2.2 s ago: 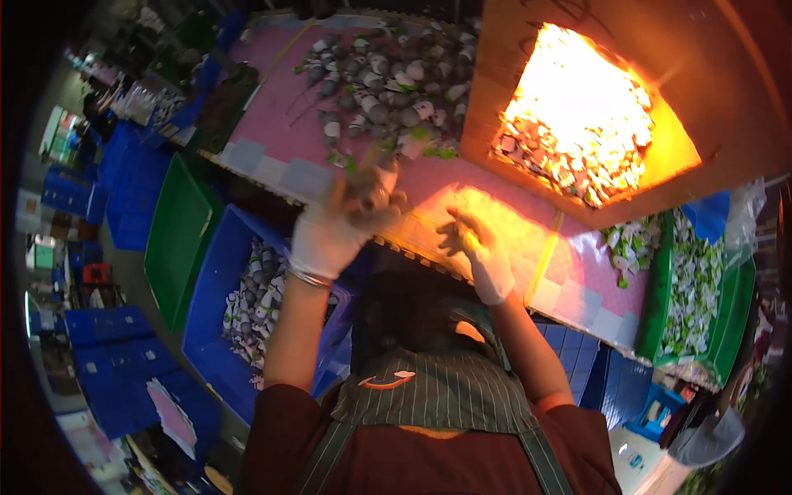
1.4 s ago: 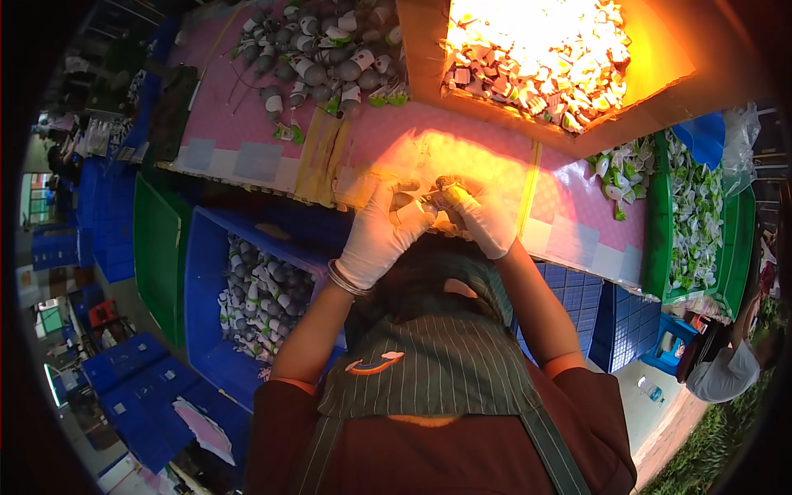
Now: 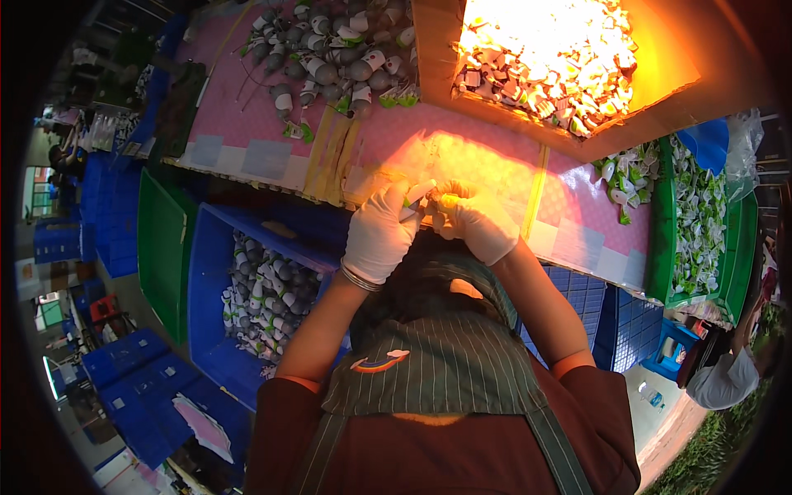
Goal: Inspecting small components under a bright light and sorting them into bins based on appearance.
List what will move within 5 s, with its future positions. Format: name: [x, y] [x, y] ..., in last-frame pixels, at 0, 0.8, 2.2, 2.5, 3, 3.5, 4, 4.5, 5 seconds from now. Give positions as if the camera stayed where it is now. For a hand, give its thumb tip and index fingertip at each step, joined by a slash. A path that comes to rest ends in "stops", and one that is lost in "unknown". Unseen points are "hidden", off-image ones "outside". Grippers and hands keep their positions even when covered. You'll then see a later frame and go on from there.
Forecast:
gray and white toy limb with wire: [415, 204] [434, 208] [414, 206] [421, 191] [433, 202] [447, 205] [441, 200] [459, 182] [453, 177]
white and dark toy foot piece: hidden hidden hidden hidden [469, 184] [477, 173] [470, 156] [484, 144] [470, 132]
left hand: [419, 212]/[418, 183] [441, 218]/[435, 188] [427, 203]/[427, 195] [427, 183]/[430, 175] [450, 209]/[443, 189] [462, 221]/[459, 204] [450, 208]/[446, 184] [468, 203]/[453, 159] [466, 193]/[454, 174]
right hand: [434, 198]/[427, 200] [443, 202]/[442, 185] [517, 63]/[516, 60] [448, 208]/[450, 200] [456, 202]/[454, 186] [461, 185]/[456, 176] [540, 178]/[544, 160] [611, 193]/[612, 184] [469, 179]/[472, 166]

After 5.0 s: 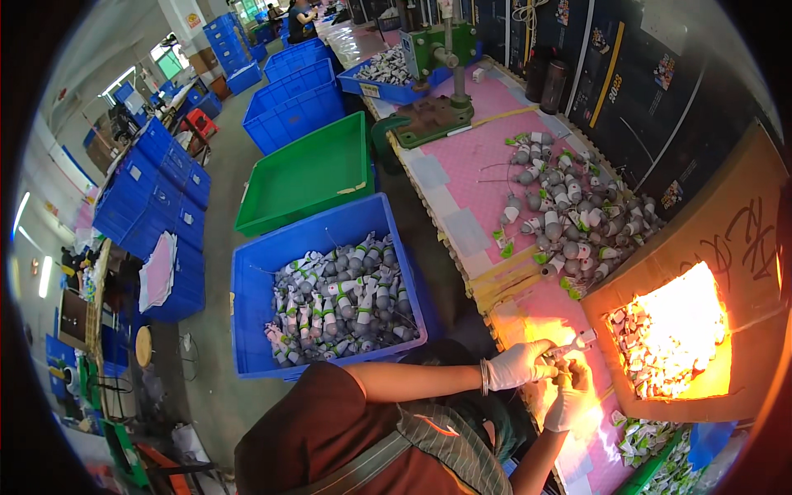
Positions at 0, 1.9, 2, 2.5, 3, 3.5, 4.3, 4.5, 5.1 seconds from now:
gray and white toy limb with wire: [551, 356] [526, 369] [515, 374] [543, 350] [546, 330] stops
gray and white toy limb with wire: [510, 213] [510, 213] [510, 213] [510, 213] [510, 213] [490, 210] [524, 377] [518, 376] [520, 360]
white and dark toy foot piece: [584, 339] hidden hidden [565, 336] [560, 326] stops
left hand: [554, 373]/[555, 355] [524, 377]/[522, 372] [526, 377]/[517, 378] [548, 354]/[540, 359] [546, 329]/[550, 311] [490, 211]/[496, 209] [544, 375]/[543, 378] [532, 384]/[533, 379] [533, 378]/[537, 352]
right hand: [563, 366]/[570, 360] [532, 382]/[535, 371] [533, 383]/[536, 372] [562, 356]/[579, 341] [567, 352]/[572, 343] [553, 372]/[554, 365] [568, 356]/[558, 339] [565, 369]/[555, 353] [550, 363]/[542, 364]

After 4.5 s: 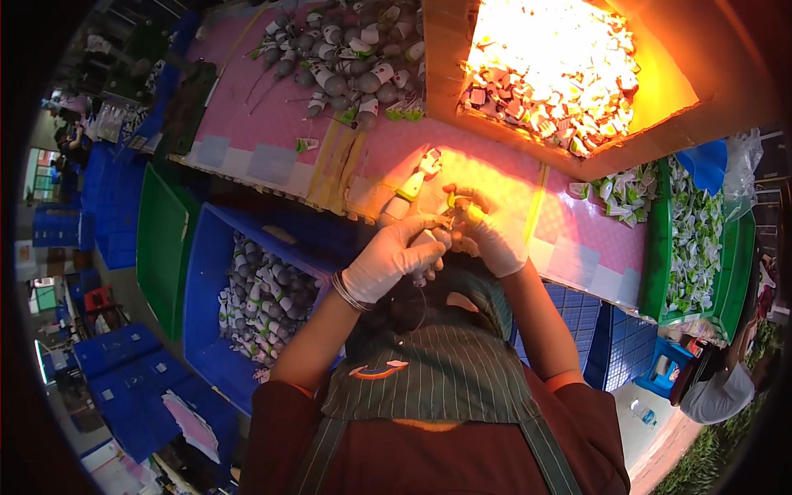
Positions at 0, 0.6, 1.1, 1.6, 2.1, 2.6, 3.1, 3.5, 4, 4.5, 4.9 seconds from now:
gray and white toy limb with wire: [428, 245] [418, 228] [425, 225] [423, 216] [423, 217] [433, 211] [421, 210] [420, 221] [437, 214] [447, 217] [440, 224]
left hand: [442, 247]/[446, 236] [439, 238]/[425, 208] [443, 238]/[433, 199] [429, 225]/[431, 196] [422, 227]/[428, 198] [442, 229]/[436, 190] [438, 228]/[432, 194] [437, 235]/[432, 208] [451, 228]/[445, 208] [460, 237]/[455, 213] [459, 236]/[454, 212]
right hand: [467, 200]/[449, 189] [450, 205]/[445, 211] [455, 203]/[446, 210] [455, 206]/[439, 217] [445, 212]/[439, 212] [443, 211]/[438, 193] [561, 70]/[561, 73] [559, 57]/[571, 60] [466, 196]/[458, 184] [464, 203]/[461, 182] [510, 199]/[514, 180]

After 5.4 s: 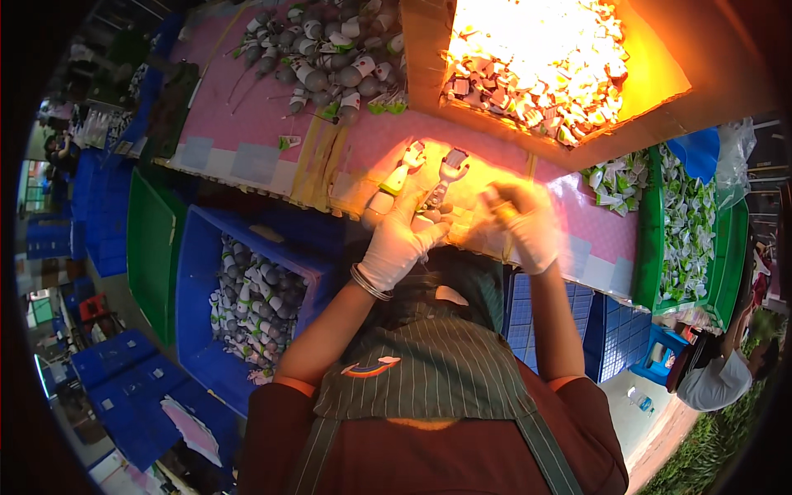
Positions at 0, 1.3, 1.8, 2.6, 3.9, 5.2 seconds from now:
gray and white toy limb with wire: [429, 213] [422, 225] [421, 231] [390, 192] [397, 188] [397, 188]
gray and white toy limb with wire: hidden hidden hidden hidden [346, 59] [413, 230]
white and dark toy foot piece: [454, 165] [456, 193] [460, 227] [415, 153] [427, 152] [427, 152]
left hand: [449, 225]/[443, 192] [442, 235]/[436, 208] [429, 243]/[423, 226] [392, 198]/[384, 172] [373, 78]/[362, 65] [422, 226]/[427, 223]
right hand: [493, 195]/[494, 189] [434, 217]/[437, 203] [444, 237]/[442, 232] [453, 187]/[450, 165] [443, 201]/[442, 186] [449, 181]/[436, 165]

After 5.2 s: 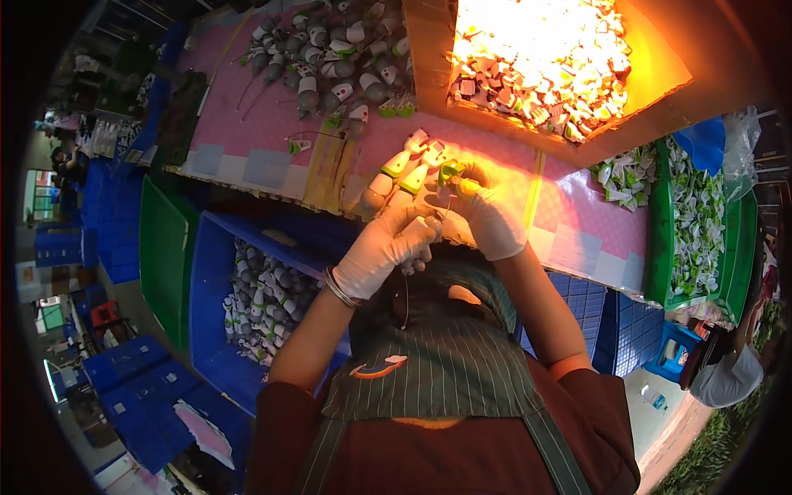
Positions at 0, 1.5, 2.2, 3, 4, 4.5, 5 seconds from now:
gray and white toy limb with wire: [423, 230] [420, 214] [430, 209] [437, 214] [430, 230] [423, 228] [445, 213]
left hand: [432, 226]/[437, 224] [424, 229]/[420, 199] [438, 229]/[433, 196] [452, 226]/[447, 213] [447, 242]/[440, 225] [446, 234]/[439, 220] [460, 227]/[453, 214]
right hand: [457, 180]/[444, 165] [444, 211]/[437, 214] [442, 201]/[440, 189] [537, 21]/[544, 24] [533, 25]/[542, 28] [515, 66]/[519, 66] [464, 198]/[465, 172]

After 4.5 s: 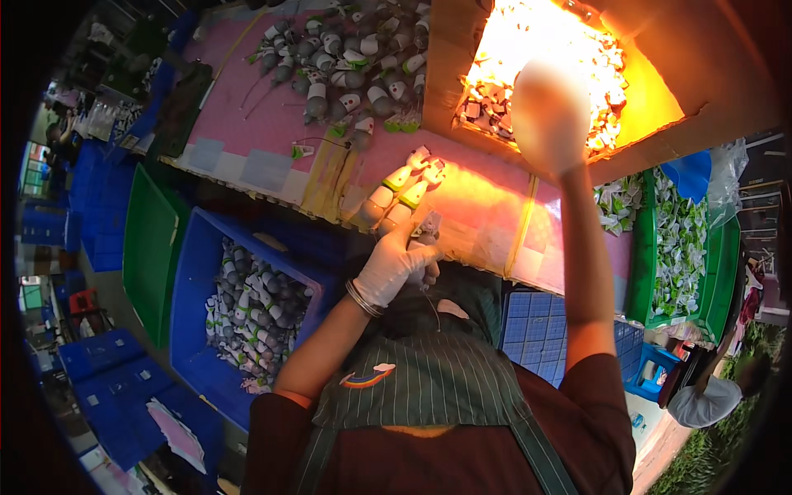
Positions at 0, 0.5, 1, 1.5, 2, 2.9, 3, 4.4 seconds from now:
gray and white toy limb with wire: [423, 241] [446, 229] [452, 231] [449, 226] [445, 228] [443, 241] [442, 242] [423, 233]
white and dark toy foot piece: hidden [478, 196] [482, 191] [474, 188] [469, 188] [476, 205] [475, 205] [446, 201]
white and green plastic cover: hidden hidden hidden [591, 213] [570, 210] [452, 233] [451, 233] hidden
left hand: [446, 248]/[438, 235] [460, 243]/[453, 230] [465, 243]/[459, 231] [463, 242]/[454, 229] [461, 245]/[453, 227] [460, 255]/[458, 226] [460, 254]/[457, 226] [442, 233]/[440, 216]
right hand: [526, 96]/[530, 96] [465, 216]/[468, 191] [500, 214]/[505, 196] [588, 214]/[595, 214] [568, 213]/[574, 211] [445, 235]/[447, 224] [445, 235]/[447, 223] [443, 214]/[436, 204]

